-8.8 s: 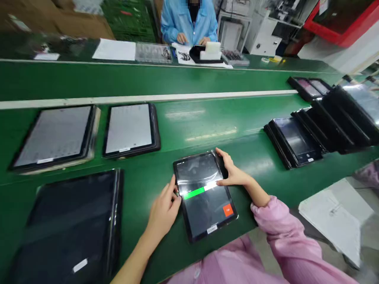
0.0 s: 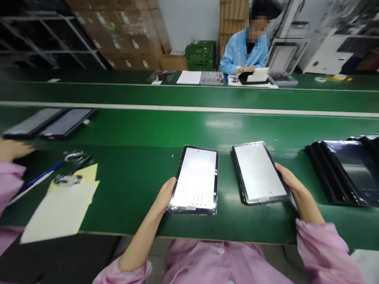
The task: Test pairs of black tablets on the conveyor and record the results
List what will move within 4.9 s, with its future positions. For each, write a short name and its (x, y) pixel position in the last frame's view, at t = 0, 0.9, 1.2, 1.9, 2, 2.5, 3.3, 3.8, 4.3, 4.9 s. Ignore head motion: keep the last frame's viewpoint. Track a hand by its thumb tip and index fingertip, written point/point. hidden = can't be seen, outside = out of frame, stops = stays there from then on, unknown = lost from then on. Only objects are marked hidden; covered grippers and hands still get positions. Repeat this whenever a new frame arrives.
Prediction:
black tablet: (195, 179) (190, 192) (190, 192) (190, 192) (190, 192) (190, 192) (190, 192) (189, 195) stops
black tablet: (259, 173) (241, 208) (241, 208) (241, 208) (241, 208) (241, 208) (241, 208) (241, 208) (236, 202) (238, 201)
left hand: (178, 174)/(183, 180) (189, 222)/(188, 206) (190, 224)/(173, 206) (189, 223)/(174, 199) (186, 224)/(171, 200) (171, 217)/(172, 190) (193, 155)/(196, 148) (206, 155)/(206, 158) (204, 170)/(212, 149) (204, 168)/(211, 154)
right hand: (272, 162)/(267, 166) (242, 194)/(239, 185) (263, 216)/(253, 202) (255, 225)/(248, 208) (261, 222)/(256, 205) (244, 220)/(238, 206) (246, 207)/(244, 188) (249, 238)/(239, 236) (231, 163)/(229, 157) (239, 168)/(234, 164)

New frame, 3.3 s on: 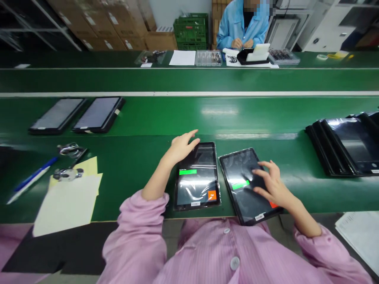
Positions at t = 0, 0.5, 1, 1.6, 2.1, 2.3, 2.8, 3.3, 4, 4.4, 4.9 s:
black tablet: (197, 176) (196, 179) (195, 180) (195, 180) (195, 182) (195, 181) (196, 182) (193, 184) (195, 174) (196, 180) (195, 181)
black tablet: (249, 185) (249, 185) (242, 181) (244, 180) (244, 181) (243, 181) (244, 180) (242, 182) (236, 186) stops
left hand: (197, 139)/(199, 133) (209, 140)/(209, 143) (208, 154)/(215, 134) (209, 153)/(214, 139) (205, 149)/(211, 142) (210, 146)/(214, 140) (216, 138)/(211, 146) (216, 156)/(219, 150) (212, 149)/(209, 144) (210, 147)/(210, 146) (207, 137)/(209, 137)
right hand: (252, 185)/(250, 168) (255, 211)/(249, 209) (235, 147)/(232, 141) (243, 150)/(238, 148) (251, 144)/(243, 151) (250, 144)/(243, 152) (256, 137)/(247, 144) (253, 141)/(254, 151) (241, 149)/(243, 142) (244, 160)/(243, 139) (255, 143)/(256, 136)

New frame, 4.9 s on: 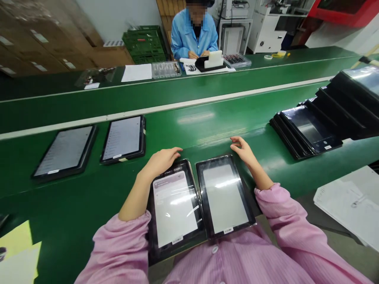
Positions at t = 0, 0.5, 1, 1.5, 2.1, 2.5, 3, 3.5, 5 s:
black tablet: (224, 195) (224, 194) (225, 194) (225, 195) (225, 194) (225, 195) (226, 194) (227, 195) (167, 202)
left hand: (178, 155)/(182, 152) (186, 191)/(190, 158) (193, 185)/(191, 178) (192, 175)/(191, 175) (189, 171)/(191, 173) (151, 182)/(163, 167) (188, 182)/(191, 168) (192, 172)/(191, 170) unknown
right hand: (230, 147)/(229, 140) (230, 186)/(234, 156) (240, 177)/(239, 172) (239, 177)/(238, 168) (239, 177)/(236, 168) (222, 190)/(216, 180) (239, 164)/(236, 158) (237, 165)/(236, 162) (196, 199)/(192, 179)

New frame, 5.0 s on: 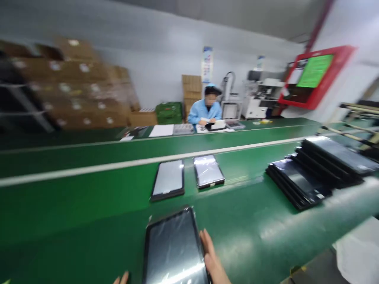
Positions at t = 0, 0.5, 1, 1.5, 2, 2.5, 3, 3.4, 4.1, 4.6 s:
black tablet: (175, 252) (242, 203) (298, 169) (317, 158) stops
black tablet: (168, 178) (168, 178) (168, 178) (168, 178) (168, 178) (168, 178) (168, 178) (214, 168) (213, 172) (184, 248)
black tablet: (208, 170) (208, 170) (208, 170) (208, 170) (208, 170) (208, 170) (208, 170) (241, 162) (249, 165) (242, 230)
right hand: (203, 252)/(199, 228) (265, 212)/(247, 195) (315, 154)/(312, 159) (262, 184)/(257, 173) (271, 181)/(268, 176) (292, 174)/(288, 174) (279, 162)/(274, 166) (253, 156)/(248, 163) (260, 163)/(256, 166) (258, 222)/(250, 218)

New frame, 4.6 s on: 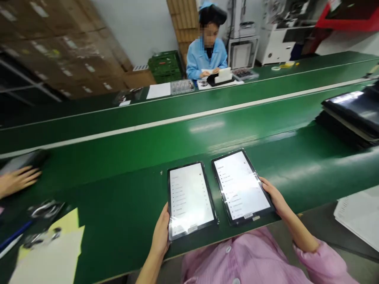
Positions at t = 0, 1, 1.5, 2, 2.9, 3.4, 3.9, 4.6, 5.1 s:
black tablet: (190, 200) (176, 214) (180, 215) (180, 215) (180, 215) (180, 215) (180, 216) (182, 216) (179, 219)
black tablet: (242, 185) (231, 195) stops
left hand: (166, 210)/(169, 203) (165, 222)/(165, 217) (136, 250)/(135, 229) (173, 234)/(168, 213) (202, 206)/(204, 182) (202, 208)/(205, 185) (188, 186)/(183, 181) (191, 166)/(192, 174) (192, 167)/(190, 176)
right hand: (257, 179)/(250, 176) (249, 214)/(236, 199) (254, 208)/(245, 189) (241, 202)/(237, 184) (230, 163)/(226, 165) (235, 163)/(233, 169) (235, 161)/(231, 168) (237, 155)/(233, 162) (237, 153)/(236, 159)

